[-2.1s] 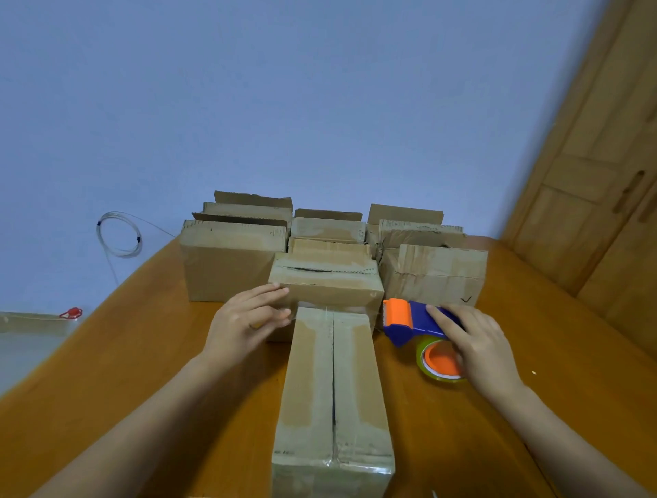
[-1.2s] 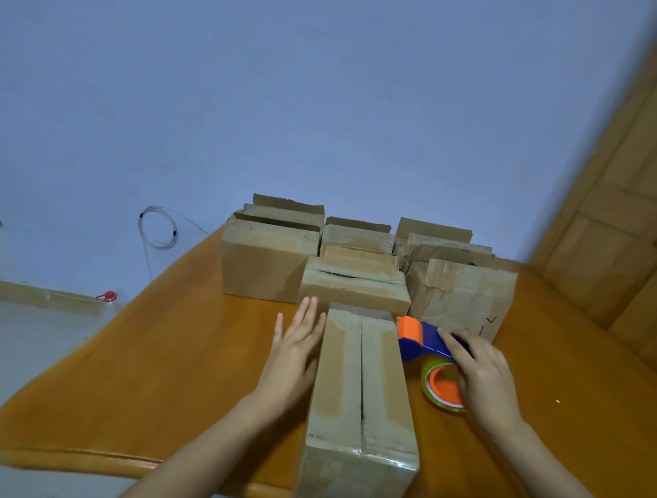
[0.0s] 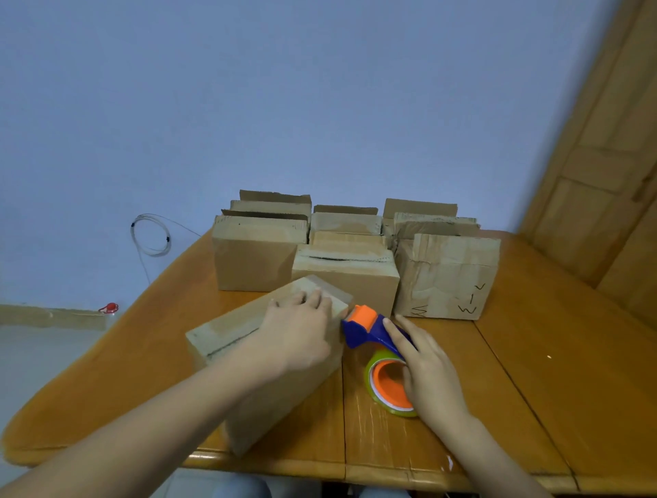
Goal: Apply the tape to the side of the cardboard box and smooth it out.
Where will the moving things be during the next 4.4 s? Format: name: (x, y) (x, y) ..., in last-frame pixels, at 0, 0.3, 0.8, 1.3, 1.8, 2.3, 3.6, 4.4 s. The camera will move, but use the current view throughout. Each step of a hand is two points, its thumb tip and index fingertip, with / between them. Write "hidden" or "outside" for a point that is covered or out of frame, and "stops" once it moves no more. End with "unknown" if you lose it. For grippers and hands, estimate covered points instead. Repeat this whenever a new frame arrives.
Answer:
long plain cardboard box: (269, 359) (265, 354) (263, 351) (266, 350) (264, 349) (259, 343) (243, 330) (237, 329)
blue and orange tape gun: (382, 355) (379, 364) (379, 368) (380, 366) (411, 345) (424, 367) (415, 366) (415, 366)
left hand: (325, 332)/(330, 288) (324, 333)/(345, 286) (323, 326)/(344, 289) (321, 325)/(344, 288) (316, 323)/(343, 285) (296, 329)/(325, 286) (298, 343)/(315, 303) (303, 316)/(312, 284)
right hand: (402, 380)/(389, 321) (396, 408)/(386, 335) (393, 402)/(385, 333) (394, 371)/(381, 311) (431, 345)/(405, 298) (430, 367)/(413, 339) (334, 321)/(325, 295) (314, 347)/(315, 306)

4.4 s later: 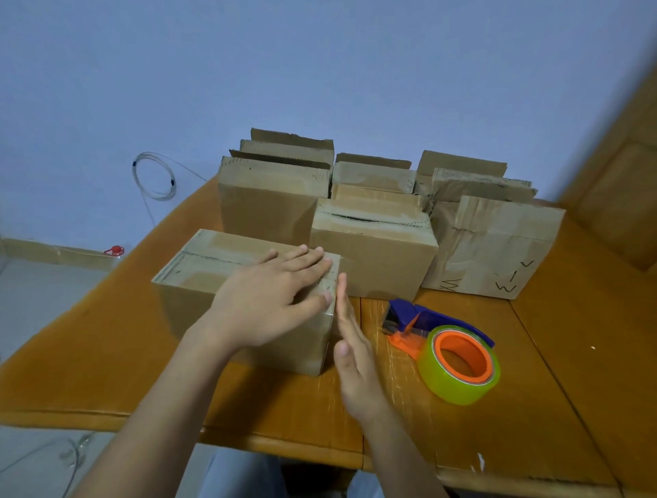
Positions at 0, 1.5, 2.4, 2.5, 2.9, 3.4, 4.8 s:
long plain cardboard box: (246, 303) (246, 311) (250, 316) (249, 316) (247, 318) stops
left hand: (330, 290)/(338, 248) (328, 304)/(338, 261) (324, 301)/(338, 264) (324, 301)/(337, 265) (329, 299)/(336, 264) (327, 287)/(334, 261) (311, 291)/(334, 261)
right hand: (341, 330)/(340, 275) (342, 273)/(338, 268) (343, 315)/(341, 274) (345, 318)/(342, 279) (333, 340)/(328, 315) (317, 335)/(318, 335) (307, 326)/(323, 262)

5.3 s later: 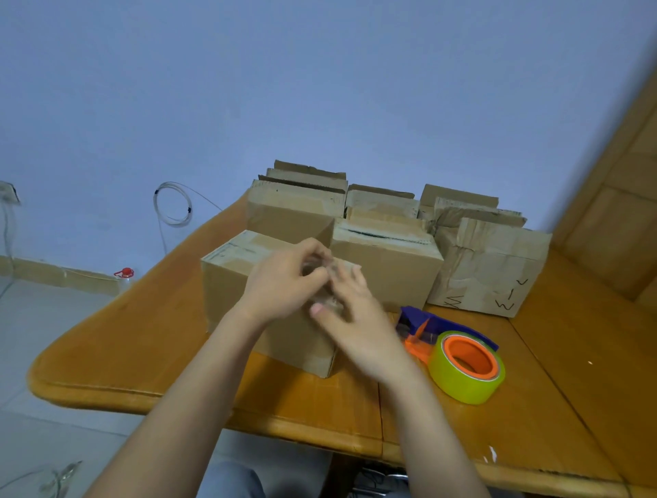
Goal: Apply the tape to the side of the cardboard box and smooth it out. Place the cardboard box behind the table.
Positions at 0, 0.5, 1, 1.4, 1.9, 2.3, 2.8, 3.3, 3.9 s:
long plain cardboard box: (277, 304) (269, 298) (244, 266) (264, 252) (275, 247) (274, 244) (280, 243) stops
cardboard box with black scribbles: (491, 266) (491, 266) (491, 266) (491, 266) (491, 266) (491, 266) (491, 266) (480, 268) (475, 273)
left hand: (325, 271)/(336, 256) (294, 304)/(301, 257) (273, 256)/(270, 227) (285, 243)/(288, 214) (299, 240)/(298, 210) (299, 233)/(300, 213) (396, 219)/(391, 200) (496, 235)/(494, 207) (494, 256)/(487, 210)
right hand: (309, 303)/(320, 255) (303, 299)/(303, 260) (269, 261)/(277, 233) (287, 244)/(296, 215) (296, 237)/(304, 217) (307, 228)/(308, 225) (419, 210)/(417, 209) (506, 230)/(502, 210) (493, 247)/(499, 203)

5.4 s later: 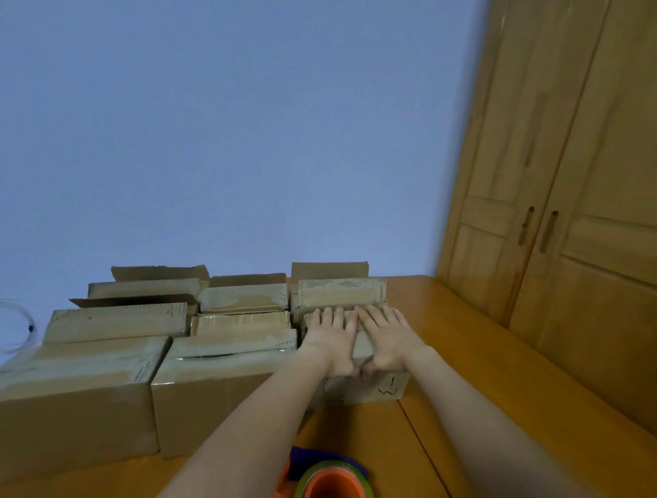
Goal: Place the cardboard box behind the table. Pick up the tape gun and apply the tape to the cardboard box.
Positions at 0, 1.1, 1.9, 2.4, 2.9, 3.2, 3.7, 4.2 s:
blue and orange tape gun: (324, 475) (324, 475) (324, 475) (324, 475) (324, 475) (324, 475) outside (308, 490)
cardboard box with black scribbles: (354, 361) (274, 343) outside outside outside outside outside outside
left hand: (366, 365)/(355, 306) (261, 345)/(271, 251) outside/(118, 434) outside/(123, 422) outside/(125, 438) (129, 478)/(136, 436) (121, 491)/(137, 418) outside/(133, 462)
right hand: (355, 369)/(356, 303) (252, 359)/(266, 263) outside/(114, 434) outside/(111, 429) outside/(114, 435) outside/(94, 470) (340, 483)/(293, 417) (323, 455)/(294, 422)

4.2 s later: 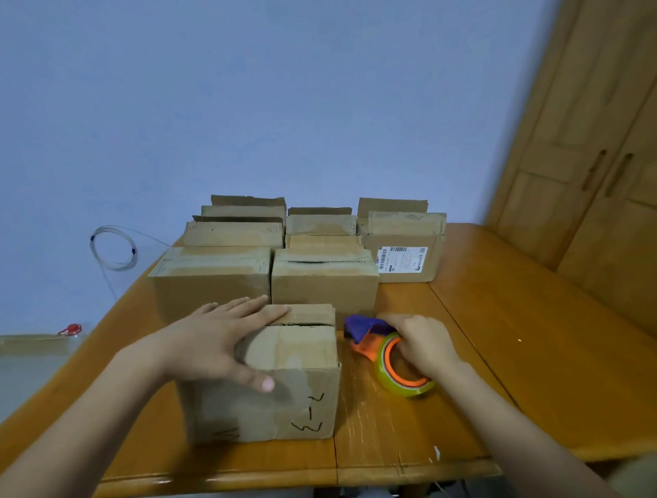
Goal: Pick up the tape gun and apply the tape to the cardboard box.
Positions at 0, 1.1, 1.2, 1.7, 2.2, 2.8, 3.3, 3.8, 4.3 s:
blue and orange tape gun: (391, 352) (403, 266) (400, 264) (401, 243) (405, 236) (457, 267) (473, 268) (498, 274) (518, 265)
cardboard box with black scribbles: (263, 375) (349, 356) stops
left hand: (274, 385)/(292, 304) (345, 281)/(330, 246) (346, 275)/(332, 231) (355, 233)/(345, 231) (351, 217)/(344, 221) (301, 236)/(300, 244) (297, 242)/(296, 248) (280, 245)/(279, 248) (324, 216)/(306, 219)
right hand: (400, 334)/(376, 311) (422, 260)/(405, 224) (416, 257)/(403, 220) (420, 231)/(404, 192) (420, 229)/(406, 190) (472, 262)/(453, 228) (488, 262)/(473, 231) (515, 269)/(498, 238) (549, 268)/(530, 230)

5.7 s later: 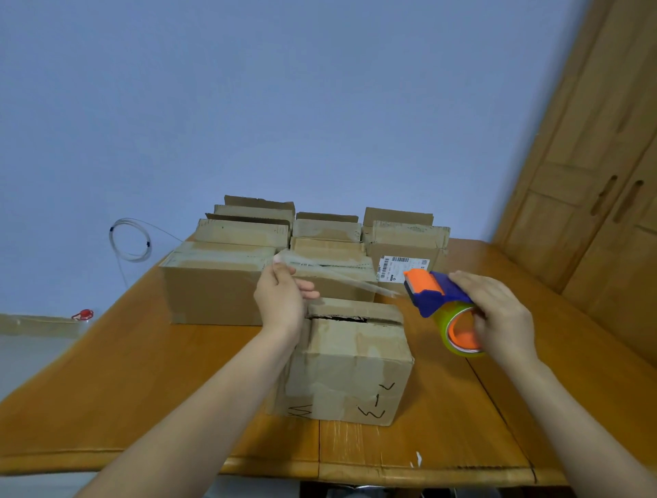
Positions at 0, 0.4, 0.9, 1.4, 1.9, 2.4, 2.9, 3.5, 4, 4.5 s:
blue and orange tape gun: (449, 309) (444, 326) (447, 325) (449, 317) (440, 324) (440, 329) stops
left hand: (273, 257)/(296, 271) (277, 259)/(296, 269) (276, 258)/(295, 269) (274, 257)/(295, 269) (268, 258)/(291, 269) (273, 260)/(293, 271) (270, 264)/(290, 268) (271, 256)/(278, 260) (255, 275)/(268, 268) (271, 281)/(274, 266)
right hand: (471, 312)/(455, 277) (454, 331)/(448, 292) (457, 331)/(452, 290) (477, 322)/(459, 286) (461, 323)/(447, 290) (452, 335)/(446, 297) (455, 333)/(447, 296) (454, 342)/(448, 303) stops

